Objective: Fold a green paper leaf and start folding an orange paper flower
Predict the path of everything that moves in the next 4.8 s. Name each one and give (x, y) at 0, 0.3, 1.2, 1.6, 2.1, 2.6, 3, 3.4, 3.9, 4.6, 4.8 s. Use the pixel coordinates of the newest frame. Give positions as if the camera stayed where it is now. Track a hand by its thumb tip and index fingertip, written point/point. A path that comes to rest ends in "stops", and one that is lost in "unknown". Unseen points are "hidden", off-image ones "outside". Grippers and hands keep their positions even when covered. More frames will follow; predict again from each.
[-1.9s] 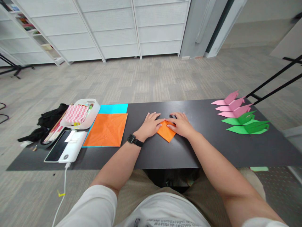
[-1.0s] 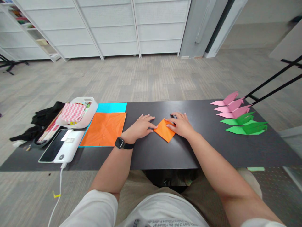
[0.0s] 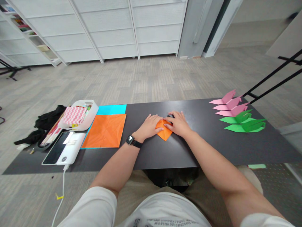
folded orange origami paper: (165, 130) (165, 130) (166, 129) (164, 127) (162, 124) (164, 125) stops
left hand: (162, 128)/(164, 120) (162, 128)/(164, 122) (162, 128)/(164, 124) (160, 126)/(163, 123) (160, 126)/(163, 124) (161, 129)/(165, 126) (162, 131)/(166, 129) (162, 132)/(163, 132) (161, 134)/(163, 132) stops
right hand: (166, 124)/(163, 120) (167, 125)/(165, 122) (178, 129)/(177, 129) (174, 124)/(170, 121) (174, 125)/(166, 124) (172, 123)/(168, 124) (172, 123)/(169, 125) (172, 123)/(170, 123) (171, 123)/(169, 123) (170, 122)/(169, 122) (169, 122)/(169, 122)

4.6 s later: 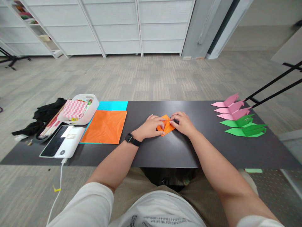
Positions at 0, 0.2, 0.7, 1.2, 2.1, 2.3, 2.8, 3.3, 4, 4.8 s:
left hand: (164, 133)/(162, 131) (164, 134)/(163, 129) (164, 133)/(167, 128) (165, 131)/(166, 127) (163, 128)/(166, 122) (165, 130)/(166, 123) (165, 132)/(167, 128) (165, 133)/(168, 128) (165, 135)/(166, 125) (158, 130)/(161, 122)
right hand: (171, 122)/(170, 122) (170, 121)/(170, 122) (168, 121)/(169, 121) (169, 121)/(169, 122) (164, 132)/(168, 121) (170, 121)/(172, 114) (169, 123)/(172, 112) (174, 116)/(177, 110) (175, 117)/(173, 115) (170, 123)/(168, 124)

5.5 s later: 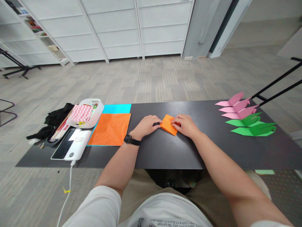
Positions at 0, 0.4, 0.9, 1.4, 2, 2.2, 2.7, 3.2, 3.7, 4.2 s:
left hand: (160, 126)/(163, 124) (161, 124)/(163, 124) (159, 123)/(161, 124) (161, 123)/(160, 123) (162, 123)/(161, 122) (161, 123)/(161, 122) (161, 123)/(162, 121) (162, 125)/(161, 122) (165, 130)/(163, 122) (166, 133)/(163, 123)
right hand: (174, 124)/(171, 125) (174, 125)/(171, 125) (171, 128)/(168, 127) (170, 130)/(166, 128) (169, 129)/(167, 128) (169, 128)/(167, 128) (167, 128)/(164, 125) stops

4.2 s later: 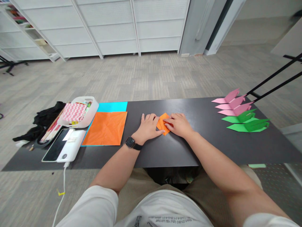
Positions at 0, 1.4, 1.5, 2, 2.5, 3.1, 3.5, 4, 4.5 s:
folded orange origami paper: (164, 124) (164, 124) (164, 123) (164, 126) (165, 126) (165, 128) stops
left hand: (163, 131)/(160, 121) (160, 124)/(160, 120) (160, 123)/(160, 120) (159, 121)/(161, 118) (159, 121)/(161, 118) (160, 122)/(162, 121) (158, 121)/(162, 122) (163, 123)/(163, 123) (163, 124)/(163, 125)

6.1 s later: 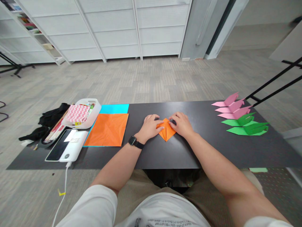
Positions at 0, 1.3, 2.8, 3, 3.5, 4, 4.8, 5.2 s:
folded orange origami paper: (166, 129) (166, 124) (166, 128) (166, 127) (163, 127) (167, 128) (167, 123) (167, 123)
left hand: (163, 127)/(163, 123) (158, 125)/(165, 123) (162, 123)/(163, 123) (160, 125)/(163, 121) (155, 123)/(159, 120) (161, 125)/(160, 124) (157, 122)/(157, 110) (158, 123)/(160, 113)
right hand: (170, 122)/(169, 121) (172, 123)/(169, 120) (173, 124)/(167, 123) (173, 122)/(167, 121) (172, 123)/(165, 121) (173, 121)/(168, 118) (170, 127)/(168, 122) (176, 119)/(171, 117)

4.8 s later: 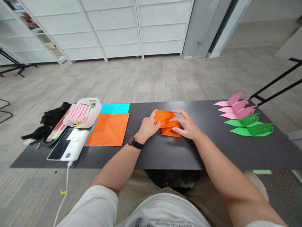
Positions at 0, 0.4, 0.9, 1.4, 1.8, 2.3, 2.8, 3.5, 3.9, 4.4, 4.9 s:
left hand: (158, 122)/(158, 110) (159, 122)/(162, 113) (162, 124)/(166, 123) (162, 124)/(164, 122) (158, 122)/(158, 109) (156, 121)/(154, 108) (165, 126)/(167, 115) (160, 124)/(158, 124) (160, 125)/(156, 126) (163, 127)/(158, 123) (163, 126)/(158, 122)
right hand: (172, 127)/(169, 122) (177, 119)/(172, 117) (176, 121)/(172, 119) (175, 121)/(171, 120) (171, 131)/(169, 124) (168, 129)/(166, 128) (174, 122)/(169, 124) (175, 120)/(175, 120) (174, 120)/(174, 120) (171, 121)/(172, 121) (170, 122)/(172, 117)

